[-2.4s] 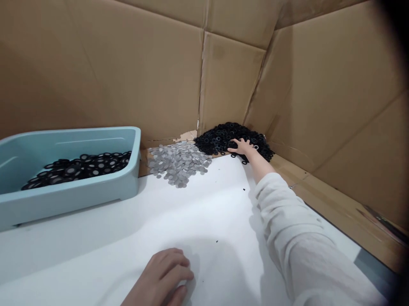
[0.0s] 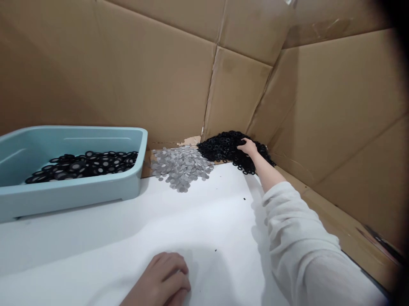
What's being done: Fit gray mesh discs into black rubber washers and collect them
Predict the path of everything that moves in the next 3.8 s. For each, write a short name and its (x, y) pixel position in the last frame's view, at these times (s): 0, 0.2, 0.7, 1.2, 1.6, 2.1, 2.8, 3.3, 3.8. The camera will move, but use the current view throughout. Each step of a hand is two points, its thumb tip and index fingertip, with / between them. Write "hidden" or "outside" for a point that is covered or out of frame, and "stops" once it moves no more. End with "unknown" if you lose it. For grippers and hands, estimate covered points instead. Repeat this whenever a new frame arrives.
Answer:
handful of black rubber washers: hidden (244, 139) (217, 192) (225, 202) stops
right hand: (238, 148)/(240, 141) (238, 144)/(238, 138) (213, 200)/(209, 185) (221, 191)/(219, 183) (219, 176)/(222, 180) (263, 111)/(255, 120) outside (259, 167)/(258, 170) (226, 208)/(225, 179)

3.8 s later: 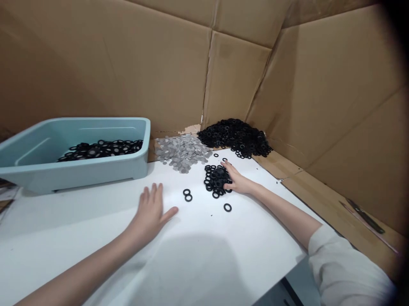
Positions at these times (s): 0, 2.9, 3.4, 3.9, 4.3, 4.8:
handful of black rubber washers: (217, 180) (205, 192) stops
right hand: (221, 187)/(221, 163) (188, 174)/(187, 161) (181, 171)/(179, 158) (182, 168)/(178, 158) (182, 166)/(181, 161) (187, 165)/(182, 160)

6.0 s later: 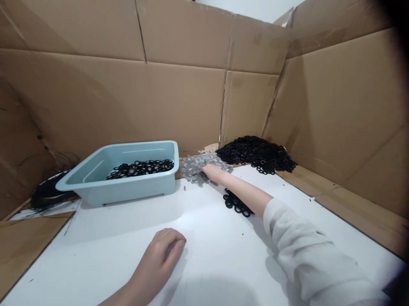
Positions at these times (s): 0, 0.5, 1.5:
handful of gray mesh discs: (203, 172) (209, 162) (184, 216)
left hand: (183, 241)/(185, 251) (181, 241)/(183, 253) (173, 229)/(174, 227)
right hand: (205, 174)/(204, 173) (210, 165)/(205, 162) (190, 219)/(187, 218)

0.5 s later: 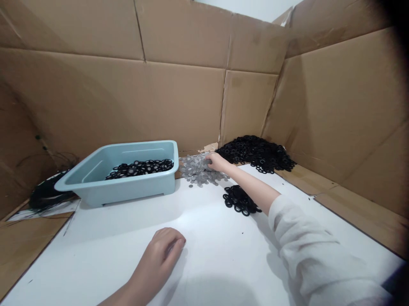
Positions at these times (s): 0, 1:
handful of gray mesh discs: (208, 162) (184, 216)
left hand: (182, 241)/(183, 252) (173, 229)/(174, 227)
right hand: (210, 164)/(205, 162) (190, 218)/(187, 218)

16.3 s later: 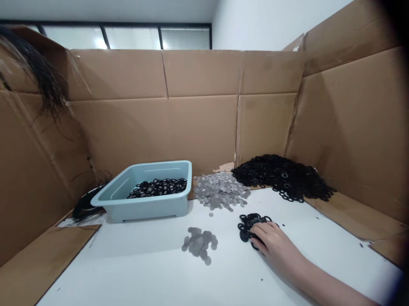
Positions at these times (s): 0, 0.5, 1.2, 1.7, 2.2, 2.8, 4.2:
black rubber washer: hidden hidden hidden (214, 223) (216, 227) (205, 230) (198, 243)
gray mesh disc: hidden hidden hidden hidden hidden (193, 230) (196, 244)
right hand: (254, 235)/(252, 239) (257, 234)/(258, 238) (257, 227)/(258, 231) (215, 221)/(217, 224) (216, 226)/(220, 230) (205, 231)/(208, 234) (198, 249)/(200, 249)

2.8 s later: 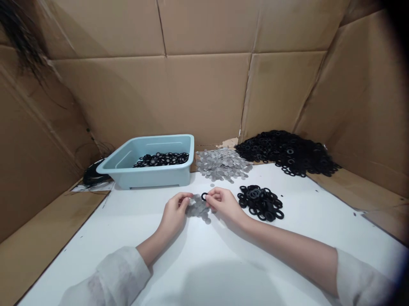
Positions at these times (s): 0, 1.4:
black rubber washer: (204, 196) (197, 206)
gray mesh disc: (193, 196) (196, 207)
left hand: (189, 198)/(193, 197) (198, 208)/(194, 214)
right hand: (205, 197)/(208, 200) (197, 212)/(199, 211)

